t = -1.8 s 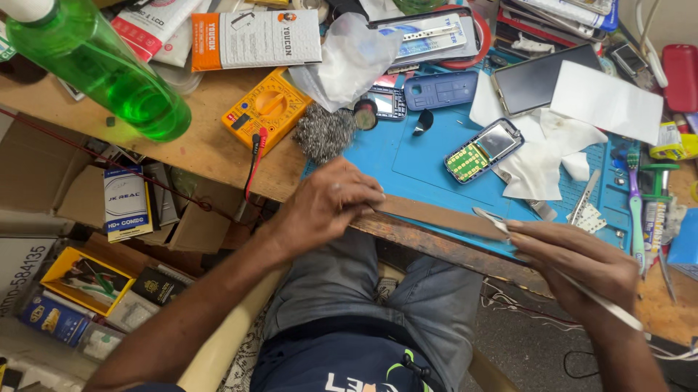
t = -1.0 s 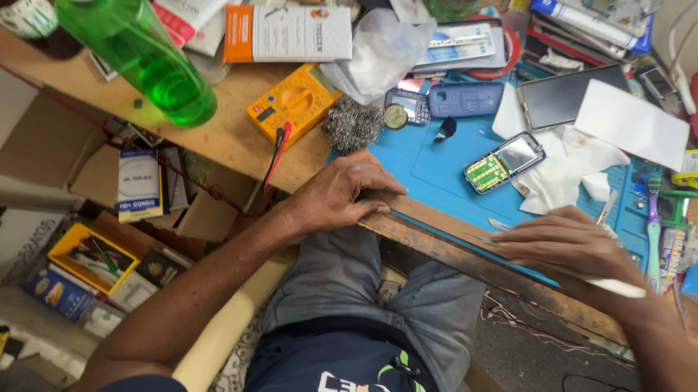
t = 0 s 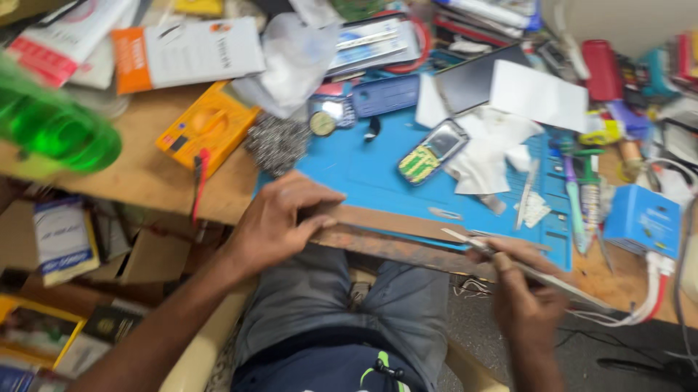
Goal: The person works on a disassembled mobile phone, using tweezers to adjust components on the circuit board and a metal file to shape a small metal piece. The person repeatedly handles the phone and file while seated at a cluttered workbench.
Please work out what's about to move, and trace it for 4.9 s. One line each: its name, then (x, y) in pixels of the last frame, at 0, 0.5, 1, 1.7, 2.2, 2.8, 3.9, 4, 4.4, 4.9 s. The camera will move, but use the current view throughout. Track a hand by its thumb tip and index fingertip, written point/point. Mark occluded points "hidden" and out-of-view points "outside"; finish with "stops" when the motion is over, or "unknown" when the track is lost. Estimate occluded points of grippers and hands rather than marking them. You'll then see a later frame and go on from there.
flat rusty metal file: (412, 225) (411, 230) (414, 230) (429, 237) (432, 237) (432, 236) (431, 236) (429, 236) (421, 236) (417, 235)
long metal tweezers: (529, 270) (437, 315) (424, 308) (445, 309) (442, 308) (450, 315) (416, 333) (499, 289) (484, 230) (482, 224)
left hand: (330, 221)/(341, 195) (346, 245)/(353, 217) (348, 246)/(355, 218) (364, 257)/(371, 231) (364, 258)/(372, 230) (364, 258)/(374, 230) (366, 255)/(374, 228) stops
right hand: (504, 257)/(499, 246) (416, 286)/(421, 274) (420, 276)/(426, 263) (425, 282)/(428, 270) (428, 287)/(425, 274) (430, 287)/(429, 276) (415, 291)/(406, 271) (446, 267)/(446, 250) (436, 230)/(456, 218) (452, 221)/(467, 209)

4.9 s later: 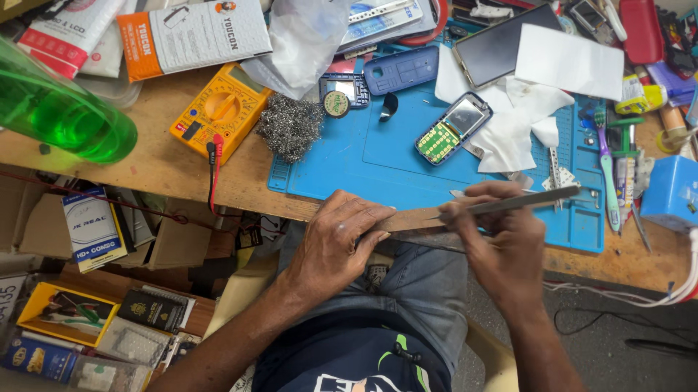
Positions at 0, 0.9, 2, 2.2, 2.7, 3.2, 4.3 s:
flat rusty metal file: (436, 217) (439, 216) (450, 216) (458, 202) (431, 197) stops
long metal tweezers: (505, 204) (516, 209) (556, 206) (580, 229) (517, 242) (513, 254) (510, 250)
left hand: (383, 234)/(391, 209) (385, 236)/(393, 210) (384, 238)/(395, 212) (376, 210)/(388, 189) (464, 231)/(465, 220) (467, 223)/(467, 216) (468, 221)/(467, 217)
right hand: (473, 200)/(489, 188) (470, 220)/(469, 209) (498, 215)/(491, 205) (544, 220)/(536, 205) (514, 236)/(504, 222) (510, 245)/(500, 231) (499, 237)/(493, 227)

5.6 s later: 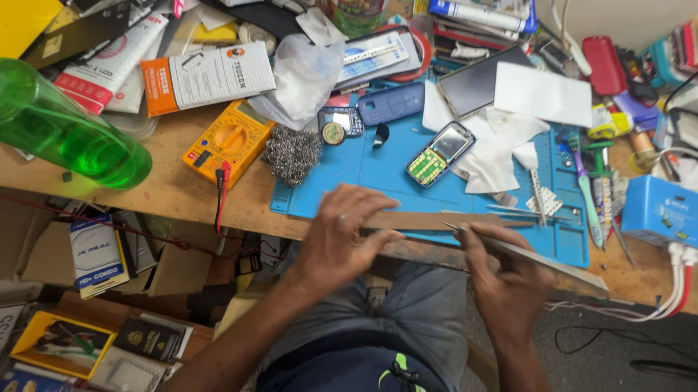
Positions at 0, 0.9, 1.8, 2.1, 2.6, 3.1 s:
long metal tweezers: (523, 254) (558, 214) (504, 231) (519, 252) (502, 281) (499, 276)
left hand: (396, 239)/(394, 209) (382, 234)/(382, 216) (377, 234)/(380, 216) (384, 241)/(389, 216) (440, 251)/(445, 243) (446, 242)/(451, 238)
right hand: (471, 235)/(476, 224) (483, 211)/(483, 204) (475, 231)/(473, 219) (497, 246)/(498, 236) (472, 276)/(478, 264) (472, 266)/(475, 254)

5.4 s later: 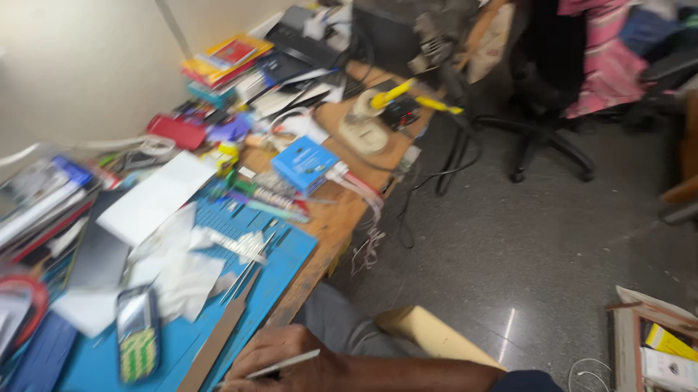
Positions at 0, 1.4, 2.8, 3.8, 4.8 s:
flat rusty metal file: (218, 340) outside outside stops
long metal tweezers: (278, 365) (278, 268) (199, 221) (214, 252) (217, 251)
opened blue keypad phone with green circuit board: (137, 332) (137, 332) (93, 259) (118, 256) (121, 257)
left hand: (196, 359)/(182, 352) outside (109, 260)/(101, 242) (140, 271)/(127, 256) (140, 271)/(127, 255)
right hand: (231, 384)/(232, 376) (276, 251)/(271, 247) (161, 239)/(145, 221) (185, 265)/(164, 259) (188, 265)/(168, 257)

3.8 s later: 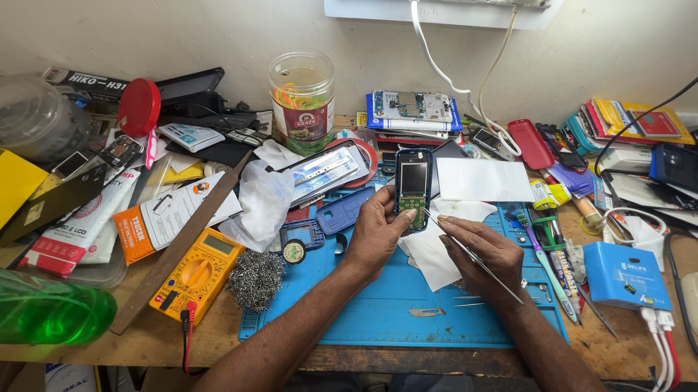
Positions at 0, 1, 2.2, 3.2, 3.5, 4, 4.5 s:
opened blue keypad phone with green circuit board: (413, 189) (412, 191) (421, 192) (427, 197) (426, 197) (414, 187) (413, 187)
left hand: (414, 212)/(414, 193) (413, 212)/(413, 192) (399, 198)/(418, 193) (406, 202)/(425, 199) (404, 204)/(423, 197) (394, 194)/(412, 184) (395, 194)/(413, 187)
right hand: (442, 239)/(441, 224) (441, 240)/(442, 225) (444, 238)/(447, 220) (439, 240)/(439, 222) (436, 239)/(435, 222) (436, 247)/(433, 233) (431, 251)/(428, 236)

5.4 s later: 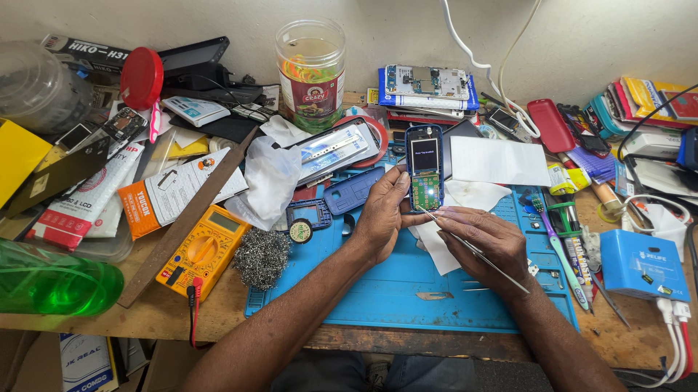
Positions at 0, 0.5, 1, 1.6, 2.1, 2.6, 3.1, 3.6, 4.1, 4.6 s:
opened blue keypad phone with green circuit board: (424, 168) (423, 169) (421, 169) (422, 169) (423, 169) (422, 170) (423, 171) (427, 172) (431, 176) (434, 181)
left hand: (404, 176)/(422, 169) (402, 176)/(421, 170) (401, 177)/(418, 169) (402, 175)/(420, 167) (403, 177)/(421, 171) (401, 179)/(419, 173) (402, 178)/(419, 172) (406, 180)/(425, 174) (409, 182)/(430, 185) (414, 186)/(432, 184)
right hand: (440, 235)/(438, 220) (440, 234)/(436, 218) (439, 235)/(434, 218) (440, 233)/(436, 217) (439, 237)/(434, 221) (438, 238)/(433, 221) (438, 240)/(435, 224) (443, 232)/(443, 214) (445, 229)/(445, 211) (446, 226)/(448, 208)

